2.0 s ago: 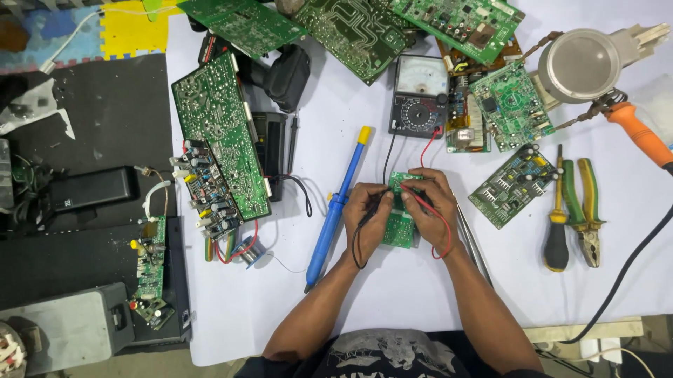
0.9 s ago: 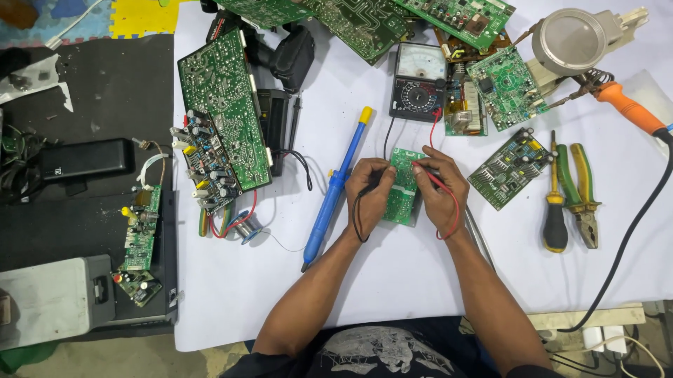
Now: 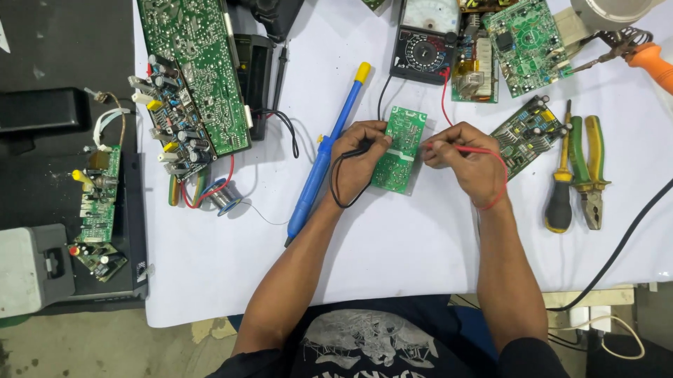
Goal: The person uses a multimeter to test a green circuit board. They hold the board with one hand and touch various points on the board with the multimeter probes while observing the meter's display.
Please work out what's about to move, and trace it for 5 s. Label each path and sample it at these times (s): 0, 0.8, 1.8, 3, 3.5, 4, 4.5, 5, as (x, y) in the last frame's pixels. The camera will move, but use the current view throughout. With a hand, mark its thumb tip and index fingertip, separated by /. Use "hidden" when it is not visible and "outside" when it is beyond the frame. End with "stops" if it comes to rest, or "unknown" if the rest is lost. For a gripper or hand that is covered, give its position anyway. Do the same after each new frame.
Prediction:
black multimeter probe: (359, 151) (369, 160) (366, 155) (369, 152) (369, 151) (373, 152) stops
left hand: (389, 139)/(386, 142) (401, 155)/(399, 151) (396, 149)/(396, 144) (399, 141)/(397, 135) (399, 141)/(397, 135) (403, 139)/(400, 132) (403, 137)/(401, 129) (404, 135)/(401, 126)

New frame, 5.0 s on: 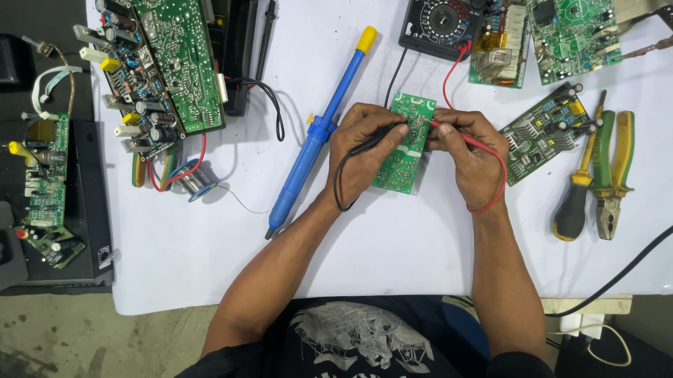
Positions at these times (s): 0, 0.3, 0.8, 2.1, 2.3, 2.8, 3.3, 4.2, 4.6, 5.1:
black multimeter probe: (372, 142) (374, 142) (374, 143) (377, 142) (378, 142) (372, 140) (360, 142) (358, 141) stops
red multimeter probe: (468, 140) (467, 140) (465, 139) (464, 139) (464, 139) (466, 137) (461, 141) (457, 146) (453, 147) (450, 145)
left hand: (406, 127)/(404, 116) (407, 130)/(407, 118) (407, 128)/(407, 117) (409, 126)/(408, 113) (410, 126)/(408, 113) (404, 125)/(402, 115) (397, 125)/(397, 126) (398, 127)/(399, 125) (398, 124)/(399, 126) (394, 127)/(396, 130)
right hand: (440, 125)/(438, 121) (439, 125)/(437, 121) (437, 126)/(437, 120) (439, 125)/(437, 121) (437, 126)/(438, 122) (440, 123)/(439, 119) (435, 128)/(435, 123) (429, 137)/(430, 128) stops

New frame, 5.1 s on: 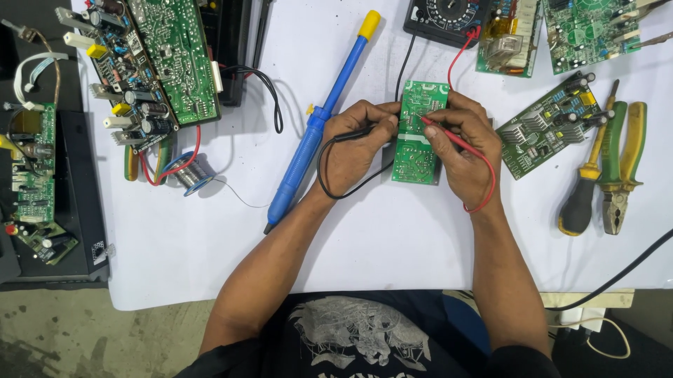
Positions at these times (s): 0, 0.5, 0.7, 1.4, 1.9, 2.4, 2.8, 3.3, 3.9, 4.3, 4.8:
black multimeter probe: (355, 133) (354, 132) (355, 131) (363, 130) (368, 135) (371, 135) (374, 134) stops
red multimeter probe: (455, 139) (457, 142) (457, 143) (457, 139) (464, 147) (465, 139) (464, 138) (466, 139) (474, 140) (468, 140) (468, 140)
left hand: (397, 120)/(399, 123) (397, 120)/(398, 124) (396, 122)/(397, 126) (403, 131)/(398, 122) (407, 134)/(402, 128) (410, 130)/(406, 122) stops
right hand: (430, 128)/(432, 118) (431, 131)/(431, 122) (429, 134)/(430, 123) (433, 129)/(436, 118) (435, 139)/(438, 131) (439, 129)/(439, 122) (436, 128)/(438, 121) (439, 127)/(439, 122) stops

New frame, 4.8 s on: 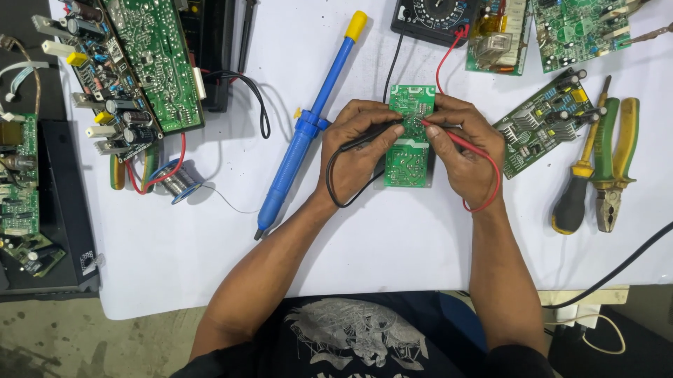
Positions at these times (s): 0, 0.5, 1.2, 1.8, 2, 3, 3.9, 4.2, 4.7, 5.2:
black multimeter probe: (367, 135) (367, 138) (367, 141) (368, 143) (368, 142) (377, 162) (370, 162) (371, 164) (367, 163) (371, 167)
red multimeter probe: (457, 140) (462, 142) (472, 142) (461, 149) (464, 160) (468, 177) stops
left hand: (401, 129)/(399, 117) (404, 134)/(402, 122) (405, 135)/(404, 123) (405, 136)/(403, 125) (399, 128)/(396, 119) (416, 156)/(414, 147) (409, 162)/(411, 155) (410, 164)/(413, 155) (408, 163)/(411, 156) (410, 170)/(413, 161)
right hand: (431, 126)/(431, 121) (435, 127)/(433, 123) (441, 127)/(437, 128) (432, 133)/(433, 126) (437, 135)/(444, 122) (446, 160)/(444, 156) (445, 162)/(444, 159) (443, 163)/(442, 159) (444, 166)/(444, 164) (442, 167)/(441, 165)

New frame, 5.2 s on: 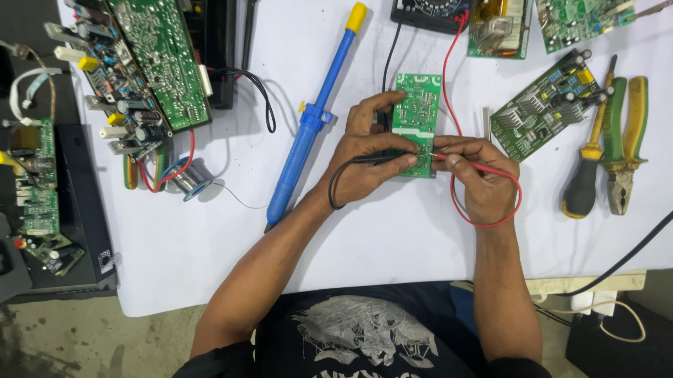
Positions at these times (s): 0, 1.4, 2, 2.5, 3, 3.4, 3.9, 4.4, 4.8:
small green circuit board with white stripe: (414, 125) (417, 131) (419, 123) (421, 120) (420, 121) (426, 110) stops
black multimeter probe: (379, 156) (380, 163) (374, 156) (370, 153) (370, 154) (367, 147) (371, 148) stops
red multimeter probe: (476, 166) (472, 168) (472, 166) (468, 165) (463, 168) (468, 165) (463, 164) stops
left hand: (417, 158)/(420, 149) (418, 168)/(422, 158) (413, 160)/(415, 152) (406, 158)/(407, 148) (406, 158)/(407, 147) (407, 150)/(407, 141) (408, 149)/(409, 139) stops
right hand: (449, 155)/(448, 153) (445, 158)/(441, 158) (447, 155)/(445, 149) (441, 157)/(440, 151) (436, 159)/(438, 152) (443, 152)/(441, 146) (437, 155)/(440, 148) (441, 152)/(442, 147) (441, 152)/(441, 146)

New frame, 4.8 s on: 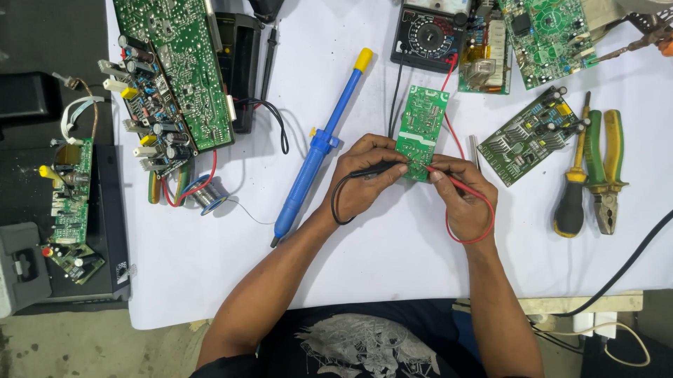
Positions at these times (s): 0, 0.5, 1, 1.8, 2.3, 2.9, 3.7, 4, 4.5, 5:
black multimeter probe: (373, 169) (372, 169) (373, 172) (362, 172) stops
red multimeter probe: (456, 182) (457, 182) (459, 186) (443, 193) (446, 192) (445, 190) (442, 189) (442, 195) (437, 190) (444, 190)
left hand: (405, 168)/(406, 160) (404, 167)/(406, 160) (405, 172)/(406, 164) (396, 171)/(397, 169) (396, 170)/(396, 168) (393, 177)/(394, 171) (394, 171)/(394, 167) stops
right hand: (435, 174)/(435, 169) (433, 173)/(434, 169) (437, 174)/(437, 169) (421, 183)/(422, 174) (422, 182)/(424, 174) (423, 180)/(427, 173) (424, 182)/(424, 174) (421, 188)/(421, 178) (418, 185)/(419, 175) (425, 185)/(427, 176)

